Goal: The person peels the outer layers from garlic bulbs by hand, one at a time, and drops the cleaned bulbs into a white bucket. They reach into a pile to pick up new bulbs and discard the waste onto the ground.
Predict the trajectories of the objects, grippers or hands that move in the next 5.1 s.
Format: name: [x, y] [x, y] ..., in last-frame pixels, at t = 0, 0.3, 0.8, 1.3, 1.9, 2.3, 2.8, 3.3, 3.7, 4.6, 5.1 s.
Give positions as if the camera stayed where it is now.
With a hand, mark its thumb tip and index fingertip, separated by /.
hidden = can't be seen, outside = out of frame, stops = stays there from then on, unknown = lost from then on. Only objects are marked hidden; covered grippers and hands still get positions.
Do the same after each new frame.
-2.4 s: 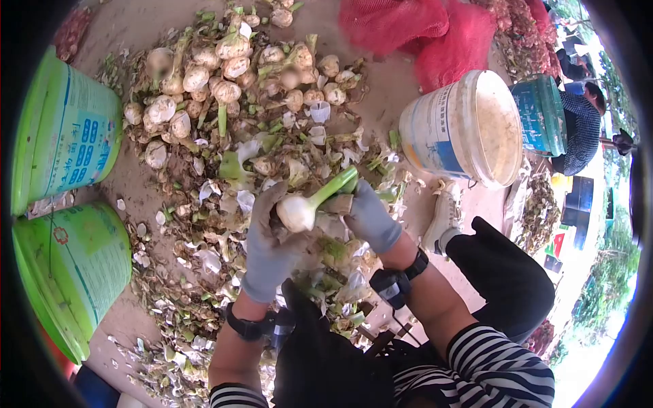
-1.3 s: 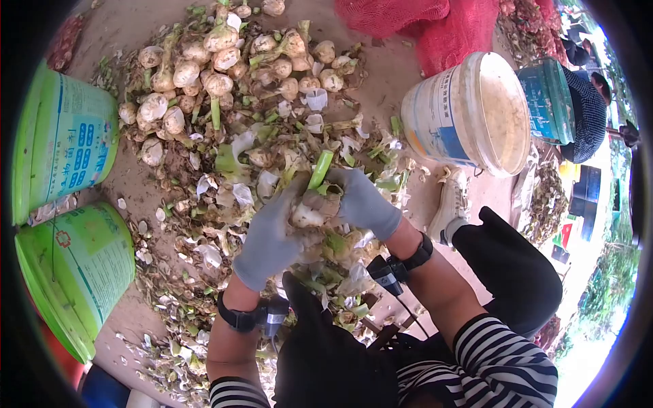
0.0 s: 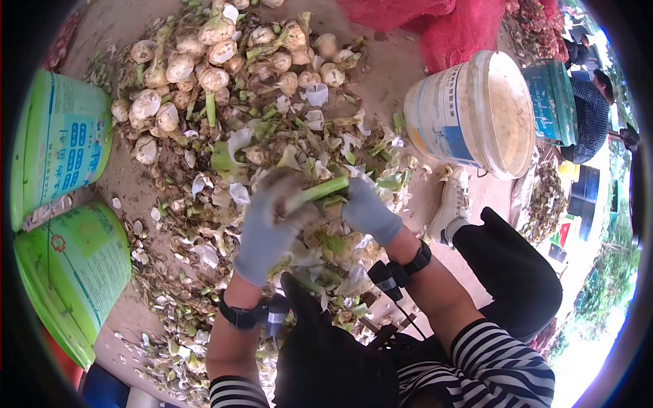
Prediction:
garlic bulb with green stalk: [289, 206] [276, 206] [277, 205] [258, 207] [244, 206] [256, 198] [256, 195] [253, 187] [262, 195] [236, 214] [226, 229]
left hand: [305, 199]/[291, 175] [291, 210]/[282, 189] [273, 197]/[270, 177] [234, 200]/[250, 182] [216, 203]/[233, 185] [227, 201]/[239, 183] [225, 201]/[237, 182] [223, 195]/[243, 182] [233, 198]/[249, 188] [211, 226]/[230, 213] [197, 242]/[214, 218]
right hand: [318, 212]/[314, 201] [345, 213]/[328, 194] [289, 213]/[302, 200] [339, 173]/[340, 171] [367, 179]/[341, 169] [290, 204]/[295, 187] [303, 198]/[305, 187] [328, 159]/[318, 162] [282, 187]/[285, 174] [281, 191]/[287, 184] [281, 191]/[272, 181]

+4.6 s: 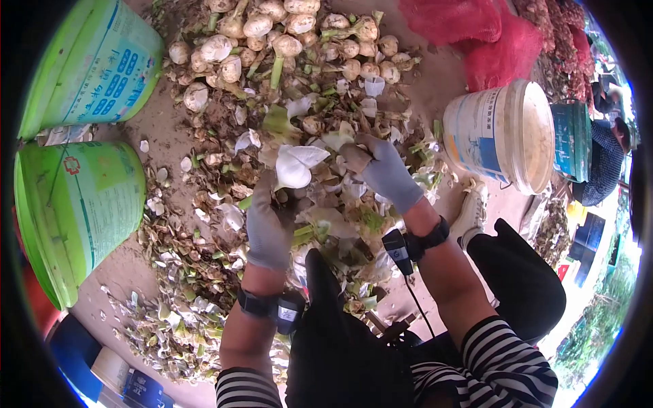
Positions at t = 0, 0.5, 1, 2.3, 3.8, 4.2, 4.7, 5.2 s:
garlic bulb with green stalk: [293, 168] [282, 179] hidden hidden hidden hidden hidden hidden
garlic bulb with green stalk: [287, 46] [287, 46] [287, 46] [320, 159] [310, 179] [301, 168] [329, 175] [337, 170]
left hand: [265, 174]/[285, 167] [248, 185]/[270, 167] [246, 161]/[248, 131] [334, 169]/[322, 126] [321, 162]/[316, 147] [284, 149]/[299, 136] [332, 162]/[333, 145] [353, 161]/[355, 155]
right hand: [342, 155]/[345, 152] [344, 155]/[334, 146] [344, 161]/[326, 153] [348, 141]/[342, 135] [334, 182]/[343, 173] [392, 177]/[376, 169] [362, 174]/[353, 172] [356, 181]/[366, 175]

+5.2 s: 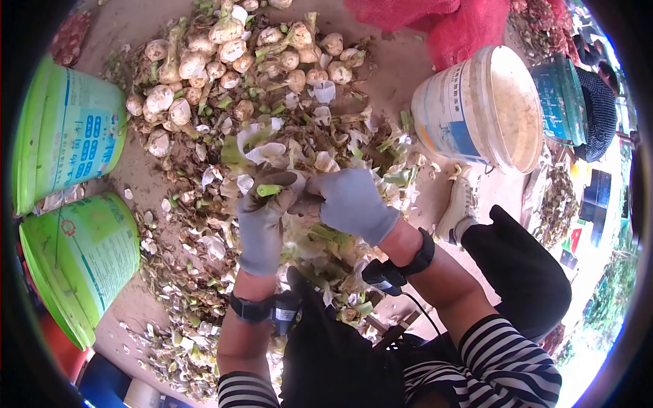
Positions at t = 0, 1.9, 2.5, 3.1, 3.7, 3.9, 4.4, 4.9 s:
garlic bulb with green stalk: [289, 194] [72, 265] hidden hidden hidden hidden hidden hidden
garlic bulb with green stalk: [340, 72] [340, 72] [337, 81] [308, 167] [299, 179] [267, 164] [284, 191] [276, 195]
left hand: [289, 189]/[292, 180] [96, 263]/[83, 222] [301, 161]/[286, 120] [321, 178]/[310, 136] [294, 162]/[298, 146] [253, 149]/[259, 139] [273, 173]/[276, 159] [255, 183]/[262, 168]
right hand: [302, 204]/[314, 195] [328, 173]/[327, 153] [346, 67]/[351, 62] [332, 157]/[327, 148] [333, 187]/[319, 173] [355, 197]/[340, 189] [307, 199]/[322, 191] [301, 187]/[303, 179]

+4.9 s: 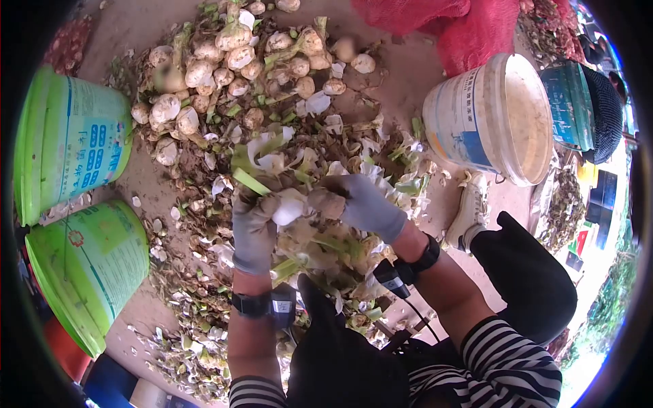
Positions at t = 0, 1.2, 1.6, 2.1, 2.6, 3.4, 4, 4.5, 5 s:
garlic bulb with green stalk: [289, 207] [68, 286] hidden hidden hidden hidden hidden hidden hidden
garlic bulb with green stalk: [363, 63] [363, 63] [362, 61] [301, 178] [243, 295] hidden hidden outside [382, 187]
left hand: [269, 198]/[275, 183] [83, 261]/[76, 226] [175, 179]/[191, 158] [314, 198]/[299, 155] [247, 320]/[237, 258] unknown
right hand: [315, 202]/[317, 192] [338, 185]/[340, 182] [369, 71]/[372, 53] [327, 167]/[323, 149] [278, 275]/[264, 251] outside unknown

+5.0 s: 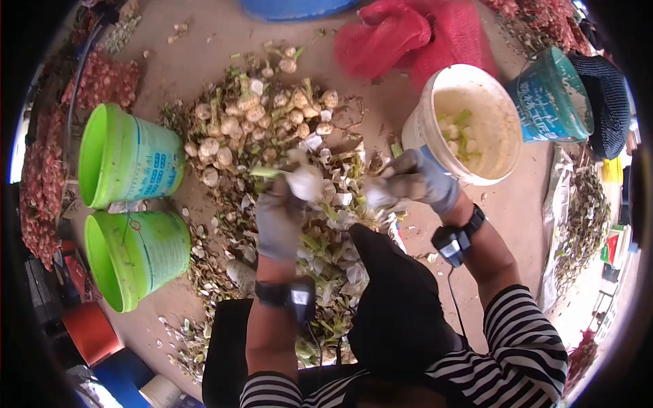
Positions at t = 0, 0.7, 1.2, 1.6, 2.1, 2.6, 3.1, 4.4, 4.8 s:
garlic bulb with green stalk: [305, 183] [303, 183] [178, 196] hidden hidden hidden hidden hidden hidden
small garlic bulb with green stalk: [324, 129] [324, 129] [324, 129] [323, 128] [328, 156] [335, 160] [333, 162] [325, 161] [321, 160]
left hand: [290, 180]/[296, 169] [279, 182]/[290, 171] [163, 210]/[170, 189] [214, 168]/[223, 159] [330, 156]/[326, 141] [335, 153]/[333, 139] [330, 153]/[328, 139] [313, 149]/[318, 143] [316, 151]/[315, 142]
right hand: [379, 188]/[374, 190] [358, 182]/[354, 176] [347, 174]/[349, 168] [327, 134]/[323, 126] [338, 142]/[335, 136] [346, 152]/[345, 155] [357, 153]/[354, 155] [340, 159]/[342, 154] [356, 159]/[358, 158]

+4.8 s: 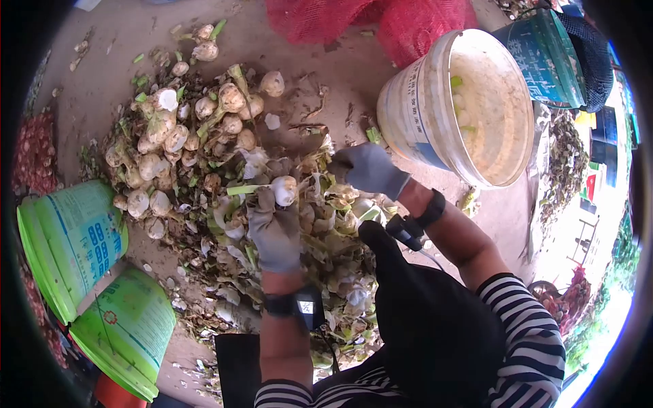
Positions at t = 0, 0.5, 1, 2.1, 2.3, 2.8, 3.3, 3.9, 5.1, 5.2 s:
small garlic bulb with green stalk: [285, 190] [310, 173] [314, 188] [285, 190] [299, 180] [331, 165] hidden hidden hidden hidden
left hand: [276, 190]/[270, 173] [279, 191]/[274, 174] [302, 181]/[300, 165] [265, 189]/[273, 174] [282, 183]/[282, 172] [323, 172]/[318, 148] [237, 165]/[231, 148] [321, 204]/[298, 170] [313, 200]/[312, 178] [309, 196]/[314, 174]
right hand: [331, 175]/[332, 170] [329, 168]/[328, 165] [322, 192]/[323, 191] [323, 177]/[318, 169] [308, 192]/[323, 182] [332, 174]/[324, 160] [324, 170]/[331, 168] [313, 185]/[307, 175] [339, 182]/[326, 177] [337, 179]/[324, 173]

